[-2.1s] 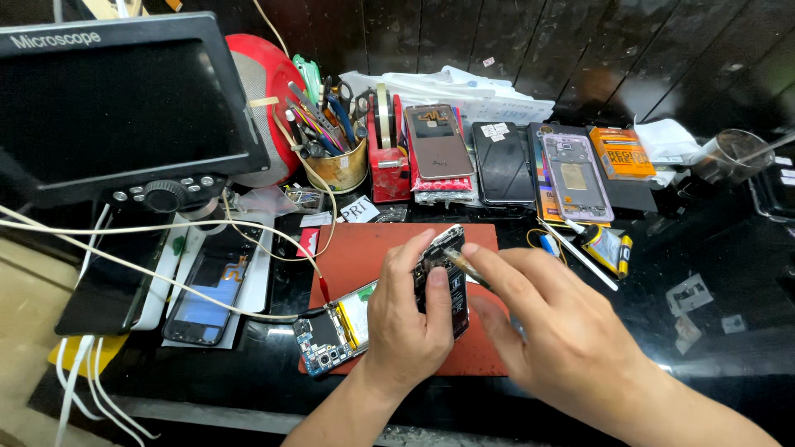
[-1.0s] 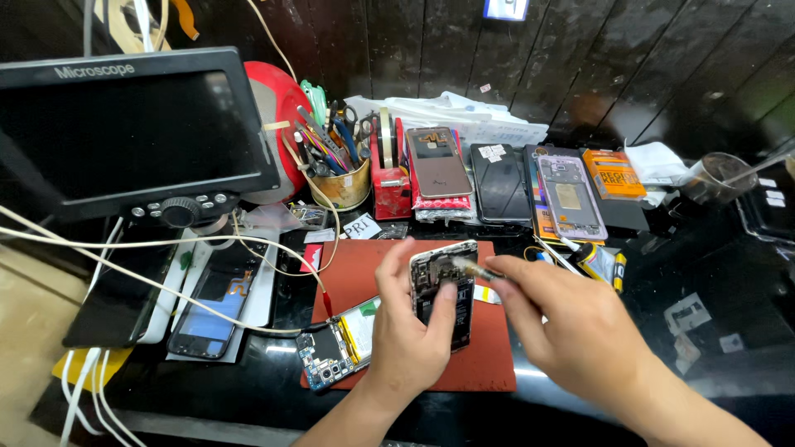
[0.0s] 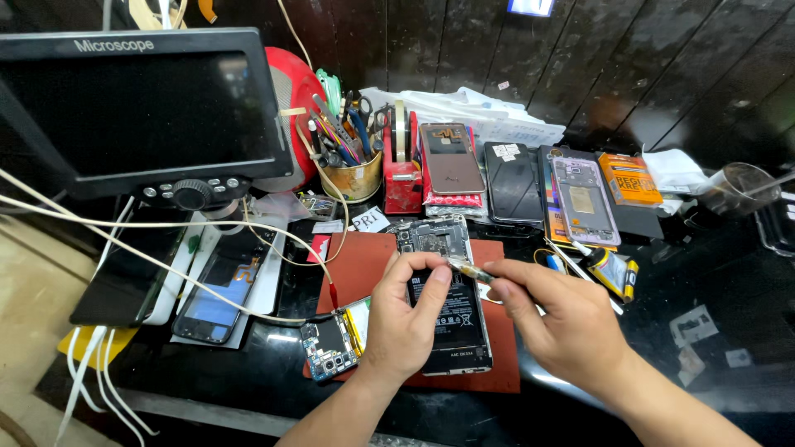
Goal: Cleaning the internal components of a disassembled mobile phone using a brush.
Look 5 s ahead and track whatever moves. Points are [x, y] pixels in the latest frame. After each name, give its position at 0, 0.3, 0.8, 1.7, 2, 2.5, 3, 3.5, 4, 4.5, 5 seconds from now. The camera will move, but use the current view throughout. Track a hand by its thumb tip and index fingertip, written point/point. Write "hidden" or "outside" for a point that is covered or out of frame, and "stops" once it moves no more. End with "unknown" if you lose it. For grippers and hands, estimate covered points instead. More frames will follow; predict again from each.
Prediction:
opened phone with black battery: [447, 296] [442, 294] [443, 294] [442, 295] [441, 294] [436, 286] [439, 283] [443, 279] [449, 278] stops
small cleaning brush: [489, 279] [484, 285] [487, 287] [489, 293] [490, 292] [502, 293] [491, 297] [486, 293] [494, 296] [491, 295] [501, 296]
left hand: [441, 271]/[446, 267] [439, 271]/[442, 273] [441, 273]/[446, 272] [436, 273]/[445, 265] [437, 273]/[444, 265] [435, 277]/[380, 224] [444, 283]/[397, 233] [446, 286]/[406, 242] [456, 293]/[420, 245] [456, 292]/[418, 237] [459, 293]/[439, 245]
right hand: [502, 288]/[490, 267] [495, 295]/[488, 274] [501, 293]/[488, 275] [499, 300]/[492, 284] [499, 299]/[489, 283] [499, 302]/[500, 288] [492, 305]/[489, 292] [490, 307]/[484, 297] [498, 308]/[490, 271] [501, 305]/[487, 270] [496, 308]/[490, 262]

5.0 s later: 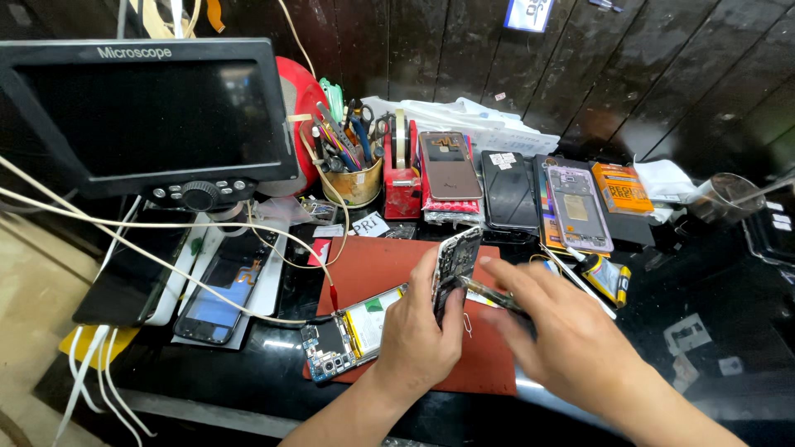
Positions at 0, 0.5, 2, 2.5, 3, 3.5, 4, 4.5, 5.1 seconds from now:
small cleaning brush: [497, 297] [504, 285] [497, 297] [525, 277] [535, 261] [539, 261] [520, 245] [526, 247] [539, 253]
left hand: [457, 295]/[437, 248] [455, 293]/[421, 227] [445, 276]/[452, 276] [448, 284]/[461, 269] [455, 293]/[478, 274] [458, 303]/[490, 287] [446, 296]/[479, 281] [449, 297]/[481, 284] [458, 303]/[494, 286]
right hand: [493, 308]/[487, 263] [514, 290]/[499, 279] [505, 309]/[496, 290] [532, 287]/[525, 267] [540, 270]/[541, 249] [535, 276]/[538, 235] [533, 254]/[526, 223] [534, 259]/[526, 222] [536, 265]/[533, 225]

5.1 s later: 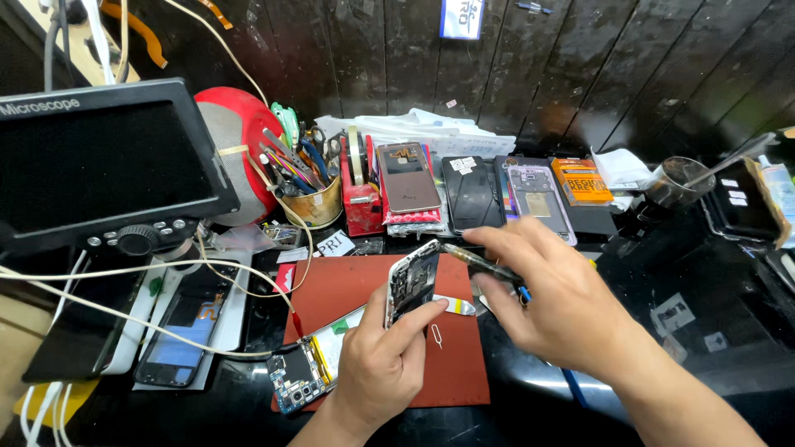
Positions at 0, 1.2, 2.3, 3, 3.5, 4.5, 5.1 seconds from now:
opened phone with black battery: [412, 294] [404, 318] [396, 310] [395, 312] [412, 299] [424, 300] [424, 301]
small cleaning brush: [482, 263] [455, 299] [442, 309] [449, 306] [452, 292] stops
left hand: [412, 320]/[442, 301] [397, 301]/[410, 292] [386, 297]/[395, 294] [390, 300]/[402, 291] [412, 324]/[440, 307] [426, 336]/[451, 319] [427, 331]/[449, 323]
right hand: [480, 275]/[472, 236] [446, 306]/[446, 291] [450, 314]/[444, 305] [455, 314]/[451, 305] [462, 303]/[455, 297] [475, 307]/[465, 266] [473, 310]/[461, 275]

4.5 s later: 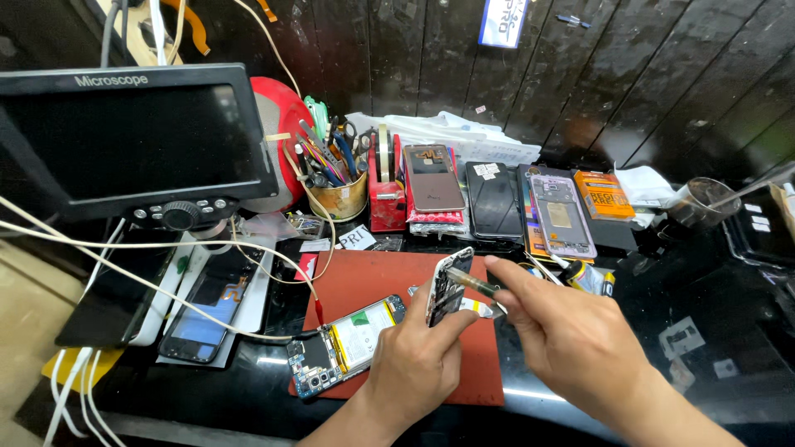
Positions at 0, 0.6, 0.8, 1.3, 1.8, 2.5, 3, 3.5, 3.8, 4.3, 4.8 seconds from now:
opened phone with black battery: [447, 296] [448, 296] [450, 296] [451, 298] [452, 297] [419, 309] stops
small cleaning brush: [488, 291] [486, 291] [492, 296] [495, 295] [496, 298] [499, 210] [466, 189] [481, 201] [459, 204] [471, 178] [472, 205]
left hand: [447, 331]/[474, 316] [449, 326]/[472, 319] [450, 333]/[477, 313] [452, 336]/[480, 309] [453, 333]/[479, 311] [409, 294]/[401, 263] [412, 292]/[402, 254] [412, 292]/[406, 256] [413, 292]/[411, 260] [412, 292]/[413, 261] [411, 285]/[422, 272]
right hand: [503, 304]/[495, 263] [500, 306]/[491, 271] [494, 311]/[492, 267] [513, 303]/[500, 271] [497, 308]/[492, 271] [493, 214]/[487, 199] [457, 192]/[455, 184] [473, 204]/[470, 196] [454, 210]/[448, 198] [463, 182]/[459, 173] [476, 205]/[470, 200]

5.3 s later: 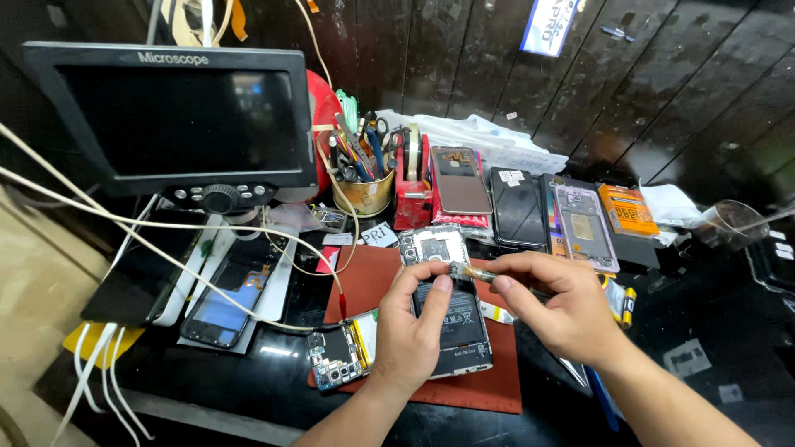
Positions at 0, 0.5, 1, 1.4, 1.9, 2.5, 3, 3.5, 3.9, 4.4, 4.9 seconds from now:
opened phone with black battery: [447, 300] [440, 293] [439, 292] [439, 291] [439, 291] [435, 290] [437, 281] [444, 280] stops
left hand: [442, 278]/[449, 268] [437, 276]/[442, 270] [435, 275]/[443, 270] [437, 275]/[444, 270] [440, 276]/[447, 270] [439, 276]/[442, 271] [456, 286]/[459, 280] [467, 293]/[467, 286] [466, 294]/[468, 289] [466, 296]/[467, 291] [463, 303]/[462, 301]
right hand: [498, 280]/[484, 268] [497, 290]/[479, 269] [498, 298]/[490, 284] [499, 298]/[491, 285] [496, 297]/[492, 284] [498, 296]/[495, 284] [510, 288]/[502, 278] [512, 288]/[503, 267] [508, 288]/[501, 250] [504, 295]/[493, 252] [507, 292]/[499, 252]

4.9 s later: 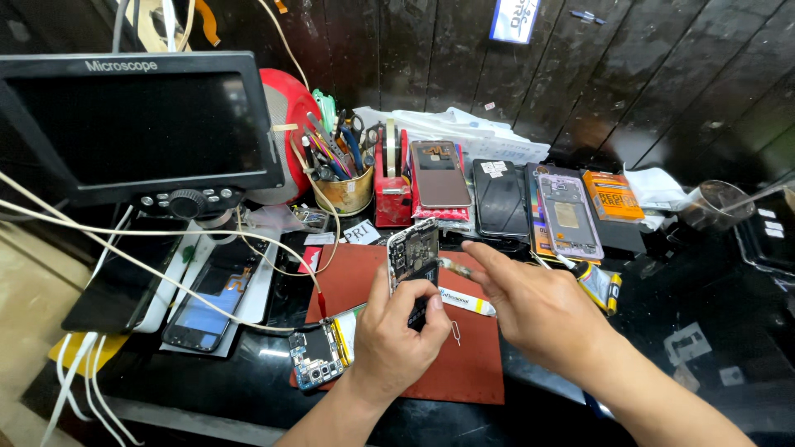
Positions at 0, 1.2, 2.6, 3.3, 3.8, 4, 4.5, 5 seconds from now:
small cleaning brush: [477, 277] [478, 283] [469, 296] [473, 286] [458, 294] [456, 295] [461, 303] [460, 302]
left hand: [433, 297]/[432, 295] [434, 303]/[433, 300] [412, 282]/[422, 288] [413, 295]/[431, 292] [424, 310]/[447, 311] [424, 311]/[445, 313] [429, 313]/[448, 310] [432, 315]/[452, 313]
right hand: [477, 284]/[468, 244] [471, 289]/[464, 259] [474, 299]/[466, 294] [480, 297]/[479, 286] [469, 307]/[459, 297] [468, 308]/[458, 298] [471, 314]/[454, 267] [469, 311]/[454, 276]

